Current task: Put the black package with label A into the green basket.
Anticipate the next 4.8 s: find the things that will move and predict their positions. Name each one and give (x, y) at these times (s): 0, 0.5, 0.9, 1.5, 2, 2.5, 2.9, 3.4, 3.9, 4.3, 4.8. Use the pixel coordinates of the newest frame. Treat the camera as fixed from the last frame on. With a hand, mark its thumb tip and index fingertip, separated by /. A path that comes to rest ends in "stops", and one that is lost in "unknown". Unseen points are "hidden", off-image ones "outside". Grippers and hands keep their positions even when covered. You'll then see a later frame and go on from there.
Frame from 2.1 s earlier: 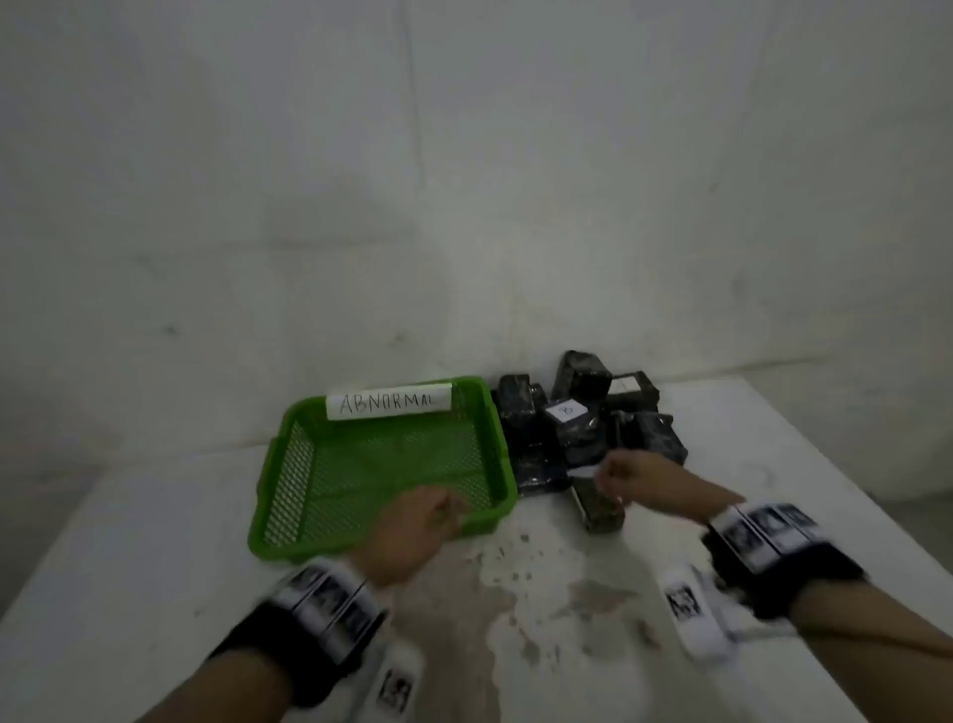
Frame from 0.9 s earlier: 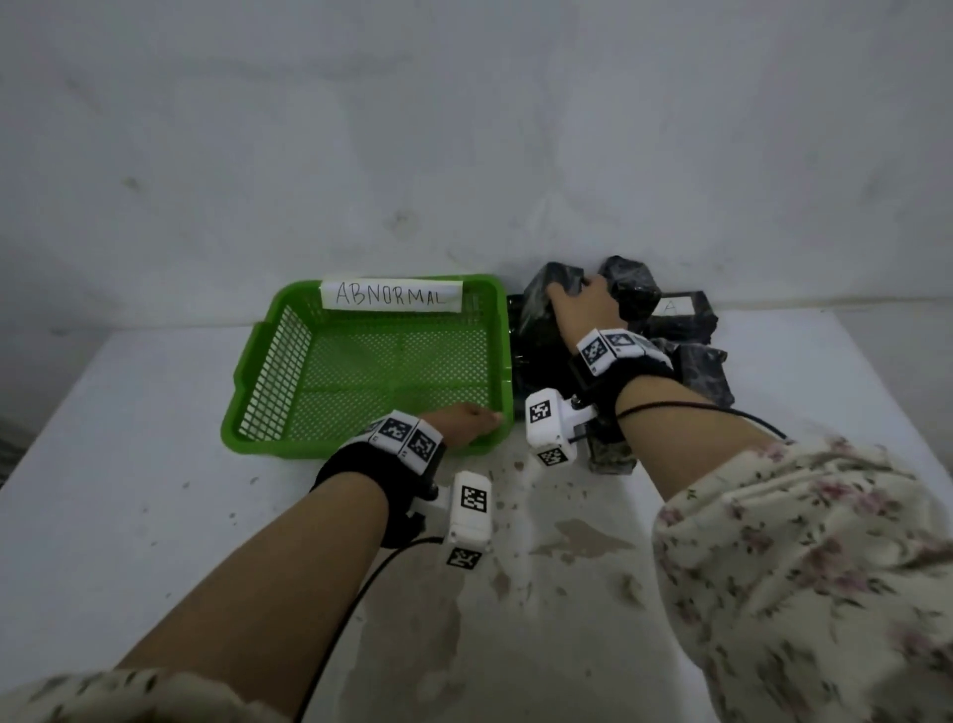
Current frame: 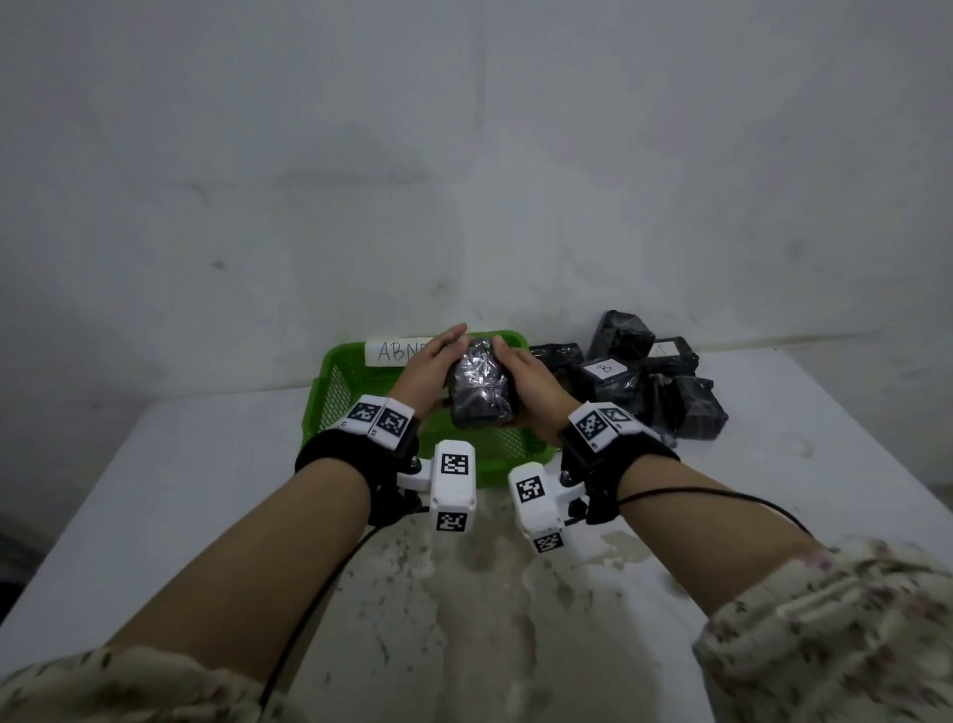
black package with large A label: (481, 383) (477, 373) (472, 375) (466, 368) (459, 383) (470, 385) (464, 382) (465, 393) (461, 397) (468, 417) (455, 400)
left hand: (470, 340)/(471, 324) (460, 345)/(460, 316) (453, 359)/(453, 317) (446, 366)/(427, 343) (448, 362)/(440, 348) (459, 361)/(449, 333) (453, 373)/(438, 336) (450, 387)/(434, 350) (444, 409)/(423, 364) (461, 383)/(455, 360) (445, 368)/(444, 356)
right hand: (489, 336)/(480, 353) (484, 339)/(475, 348) (467, 357)/(465, 352) (450, 397)/(472, 337) (480, 363)/(479, 345) (472, 354)/(461, 347) (461, 386)/(459, 351) (454, 422)/(464, 365) (451, 417)/(489, 356) (469, 372)/(465, 357) (456, 388)/(453, 361)

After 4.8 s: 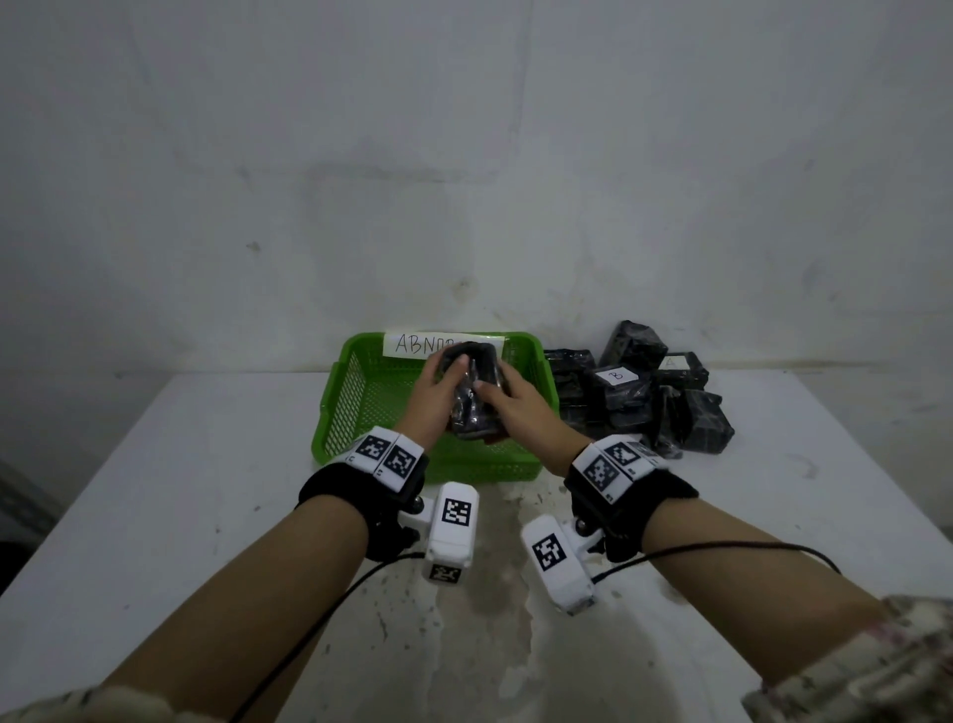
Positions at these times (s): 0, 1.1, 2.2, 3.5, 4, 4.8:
black package with large A label: (474, 389) (471, 385) (479, 404) (484, 393) (496, 401) (491, 385)
left hand: (466, 358)/(465, 347) (463, 392)/(435, 345) (473, 360)/(480, 363) (476, 363)/(470, 349) (464, 360)/(490, 380) (484, 359)/(487, 359)
right hand: (476, 377)/(474, 353) (494, 369)/(502, 334) (495, 358)/(477, 362) (471, 406)/(475, 353) (495, 354)/(479, 365) (489, 370)/(476, 360)

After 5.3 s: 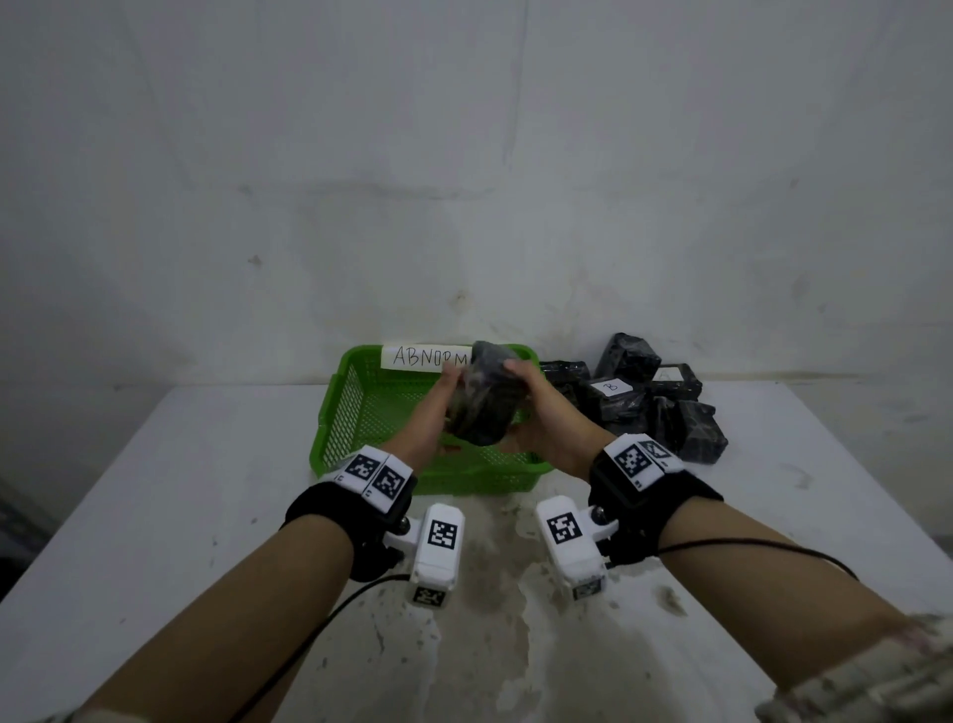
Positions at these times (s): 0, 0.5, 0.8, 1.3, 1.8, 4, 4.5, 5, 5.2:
black package with large A label: (487, 394) (509, 407) (492, 391) (491, 393) (488, 393) (387, 391) stops
left hand: (454, 362)/(487, 370) (504, 388)/(497, 374) (481, 373)/(476, 365) (473, 363)/(477, 368) (471, 375)/(476, 375) (353, 400)/(345, 406) (455, 360)/(427, 370) (542, 370)/(521, 383) (537, 376)/(518, 382)
right hand: (502, 361)/(479, 378) (500, 410)/(486, 429) (529, 360)/(491, 378) (492, 379)/(482, 377) (489, 395)/(483, 377) (402, 387)/(407, 396) (517, 345)/(523, 341) (571, 368)/(574, 377) (568, 367)/(575, 380)

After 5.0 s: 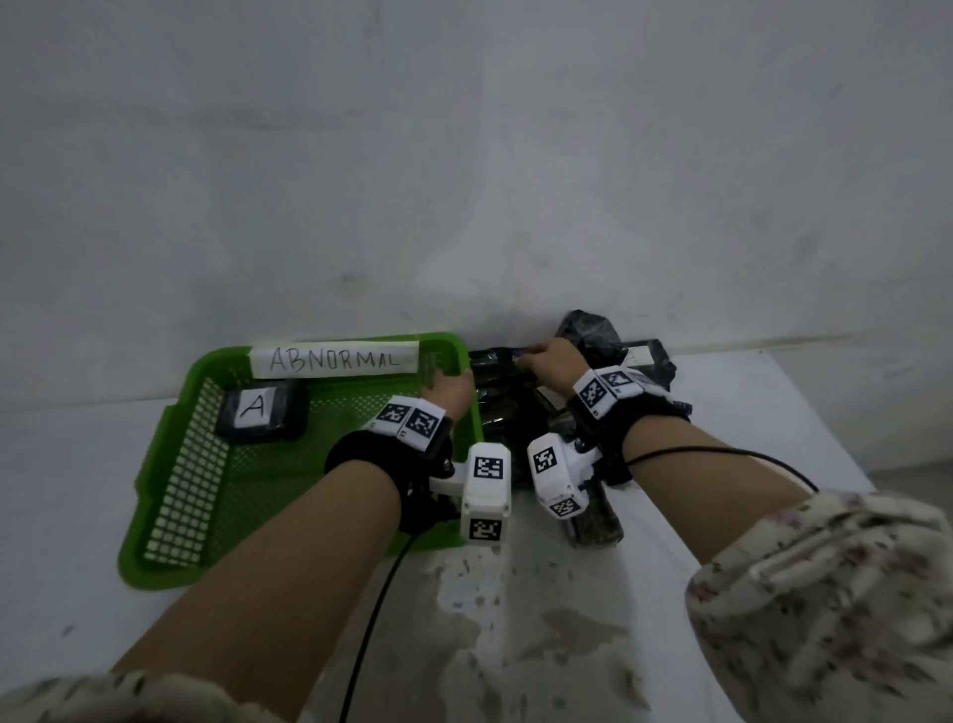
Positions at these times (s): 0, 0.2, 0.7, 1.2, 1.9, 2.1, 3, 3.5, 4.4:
long black package with small A label: (502, 370) (501, 367) (506, 358) (504, 322) (379, 451) (364, 454) (350, 435) (339, 420) (346, 472)
left hand: (475, 371)/(452, 381) (470, 375)/(448, 377) (463, 371)/(448, 367) (456, 337)/(453, 342) (355, 405)/(354, 382) (332, 404)/(333, 386) (325, 422)/(313, 372) (332, 438)/(288, 364) (307, 404)/(338, 411)
right hand: (512, 366)/(517, 374) (510, 360)/(520, 373) (505, 352)/(526, 350) (526, 299)/(543, 293) (371, 390)/(351, 416) (345, 414)/(334, 433) (311, 487)/(333, 432) (330, 486)/(325, 423) (336, 448)/(361, 426)

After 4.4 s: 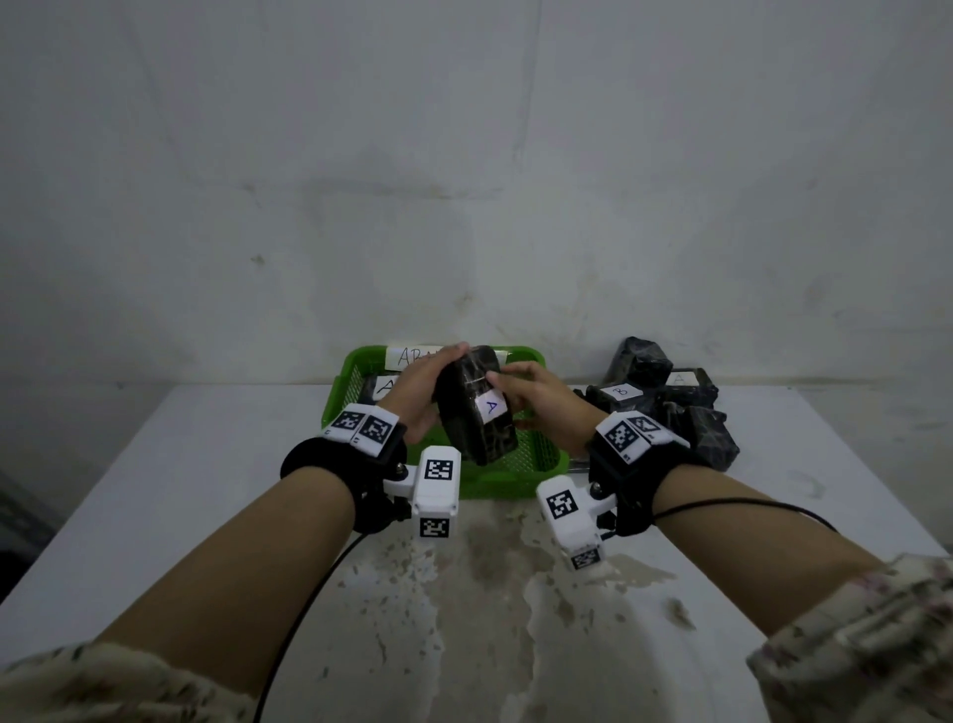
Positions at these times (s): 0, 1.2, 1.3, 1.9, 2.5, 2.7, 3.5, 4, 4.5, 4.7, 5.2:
long black package with small A label: (476, 405) (485, 395) (487, 392) (488, 385) (479, 383) (479, 382) (483, 417) (483, 420) (487, 409) (484, 406) (484, 396)
left hand: (468, 348)/(480, 359) (476, 367)/(466, 341) (476, 364)/(466, 342) (482, 386)/(463, 350) (482, 385)/(457, 360) (486, 387)/(441, 360) (490, 394)/(477, 363) (479, 371)/(473, 364) (483, 385)/(473, 360) (480, 400)/(465, 357) (477, 399)/(461, 351)
right hand: (483, 375)/(492, 372) (481, 374)/(477, 364) (482, 376)/(480, 362) (480, 399)/(486, 374) (473, 420)/(474, 377) (472, 422)/(494, 366) (496, 361)/(474, 382) (478, 388)/(470, 388) (486, 406)/(478, 393) (484, 403)/(476, 393) (484, 417)/(467, 392)

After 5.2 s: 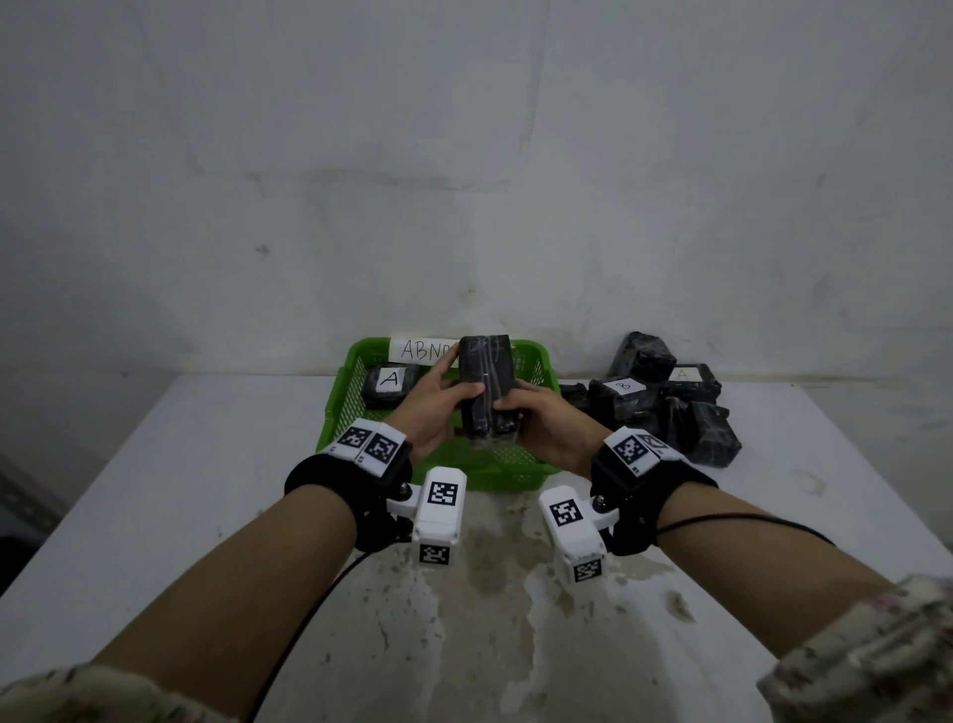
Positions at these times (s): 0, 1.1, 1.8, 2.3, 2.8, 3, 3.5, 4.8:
long black package with small A label: (488, 388) (470, 407) (485, 411) (482, 408) (483, 408) (478, 409) (475, 386) (480, 417)
left hand: (481, 390)/(465, 342) (480, 376)/(479, 366) (476, 368)/(473, 363) (475, 377)/(472, 372) (480, 390)/(469, 377) (476, 389)/(469, 378) (478, 388)/(471, 369) (476, 397)/(476, 371)
right hand: (488, 408)/(471, 383) (491, 378)/(501, 376) (482, 380)/(486, 371) (475, 414)/(484, 374) (468, 436)/(476, 389) (471, 427)/(469, 390) (478, 419)/(472, 372) (503, 357)/(489, 373)

